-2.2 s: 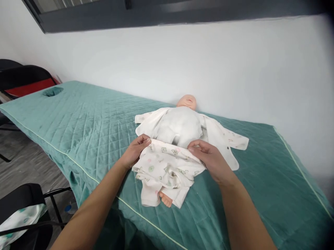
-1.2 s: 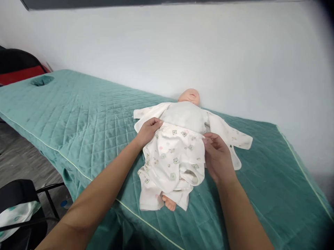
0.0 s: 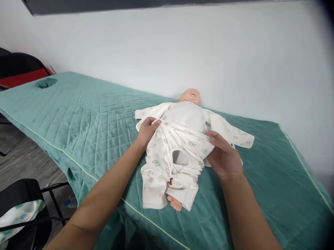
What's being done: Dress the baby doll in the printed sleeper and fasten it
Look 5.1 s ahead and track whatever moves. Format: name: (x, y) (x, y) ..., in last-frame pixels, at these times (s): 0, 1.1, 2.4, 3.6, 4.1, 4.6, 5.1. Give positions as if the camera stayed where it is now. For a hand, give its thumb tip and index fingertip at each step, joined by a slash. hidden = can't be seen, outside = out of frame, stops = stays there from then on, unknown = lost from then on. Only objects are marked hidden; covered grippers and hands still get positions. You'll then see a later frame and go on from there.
white printed baby pants: (173, 160) (174, 166) (173, 168) (173, 165) (179, 166) (178, 169) (175, 167)
left hand: (161, 120)/(157, 122) (164, 131)/(162, 125) (163, 136)/(163, 128) (167, 129)/(168, 124) unknown
right hand: (209, 138)/(208, 134) (201, 145)/(202, 140) (198, 146)/(199, 142) (199, 142)/(200, 134) (202, 137)/(202, 134) (203, 137)/(204, 135) (193, 141)/(199, 137)

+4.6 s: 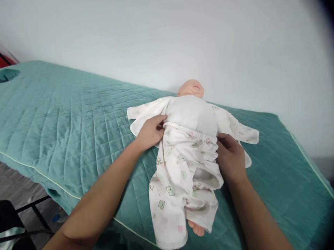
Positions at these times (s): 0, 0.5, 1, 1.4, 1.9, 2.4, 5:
white printed baby pants: (185, 176) (184, 179) (183, 179) (183, 166) (184, 172) (181, 170) (183, 166)
right hand: (213, 138)/(212, 135) (202, 144)/(209, 139) (202, 128)/(204, 130) (207, 113)/(210, 118) (217, 129)/(215, 125) (213, 129)/(211, 124) (203, 125)/(200, 120)

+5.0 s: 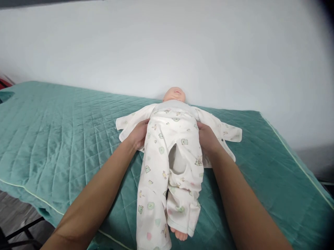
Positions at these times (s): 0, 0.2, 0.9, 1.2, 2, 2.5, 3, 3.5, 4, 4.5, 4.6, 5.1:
white printed baby pants: (170, 170) (174, 172) (174, 174) (174, 174) (172, 175) (172, 176) (173, 173) (172, 173) (171, 176) (173, 165) stops
left hand: (161, 125)/(163, 120) (163, 128)/(167, 124) (162, 125)/(164, 125) (161, 124)/(166, 122) (166, 124)/(168, 126) unknown
right hand: (185, 128)/(183, 123) (185, 126)/(182, 123) (186, 127)/(182, 121) (187, 125)/(183, 121) (185, 130)/(187, 128) (183, 131)/(184, 131) (185, 125)/(191, 131) (196, 118)/(194, 119) (182, 126)/(186, 125) (183, 109)/(187, 114) (184, 108)/(188, 112) (184, 109)/(190, 116)

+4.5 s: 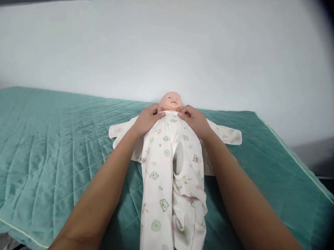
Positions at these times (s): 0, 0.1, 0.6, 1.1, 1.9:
white printed baby pants: (172, 175) (173, 173) (172, 173) (174, 169) (171, 167)
left hand: (165, 112)/(159, 116) (165, 111)/(159, 114) (163, 112)/(159, 115) (159, 110)/(155, 112) (150, 128)/(155, 119)
right hand: (179, 113)/(184, 118) (180, 112)/(185, 116) (181, 113)/(187, 120) (185, 112)/(189, 117) (192, 126)/(186, 119)

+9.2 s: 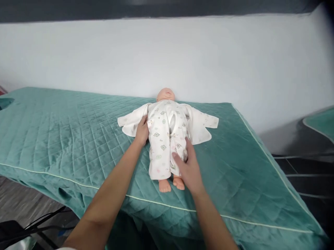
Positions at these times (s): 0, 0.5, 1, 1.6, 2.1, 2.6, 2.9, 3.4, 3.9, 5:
white printed baby pants: (167, 138) (167, 140) (164, 139) (164, 141) (167, 143) (166, 143) (166, 142) (166, 143) stops
left hand: (151, 120)/(152, 115) (152, 123)/(152, 115) (146, 115)/(149, 113) (145, 118)/(145, 123) (147, 123)/(148, 123) (148, 125)/(151, 126) (147, 124)/(150, 123) (146, 122)/(148, 119) stops
right hand: (176, 151)/(185, 137) (174, 185)/(168, 176) (163, 180)/(156, 177) (168, 180)/(162, 177) (188, 182)/(187, 169) (186, 181)/(180, 179) (187, 189)/(179, 182) (183, 187)/(178, 175) (193, 194)/(185, 190) (170, 191)/(164, 190)

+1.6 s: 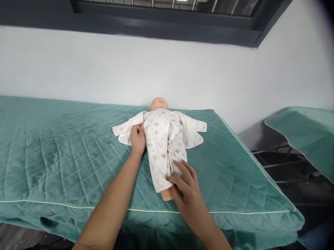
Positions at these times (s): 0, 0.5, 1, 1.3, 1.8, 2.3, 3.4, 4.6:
left hand: (143, 126)/(143, 130) (144, 131)/(145, 130) (146, 132)/(148, 133) (145, 131)/(147, 130) (143, 129)/(145, 126) (144, 130)/(145, 127) (143, 130)/(144, 125) (143, 131)/(144, 122)
right hand: (175, 185)/(169, 183) (192, 184)/(190, 172) (191, 183)/(186, 182) (195, 191)/(187, 184) (188, 189)/(183, 178) (199, 195)/(191, 192) (178, 195)/(173, 195) (194, 193)/(188, 189)

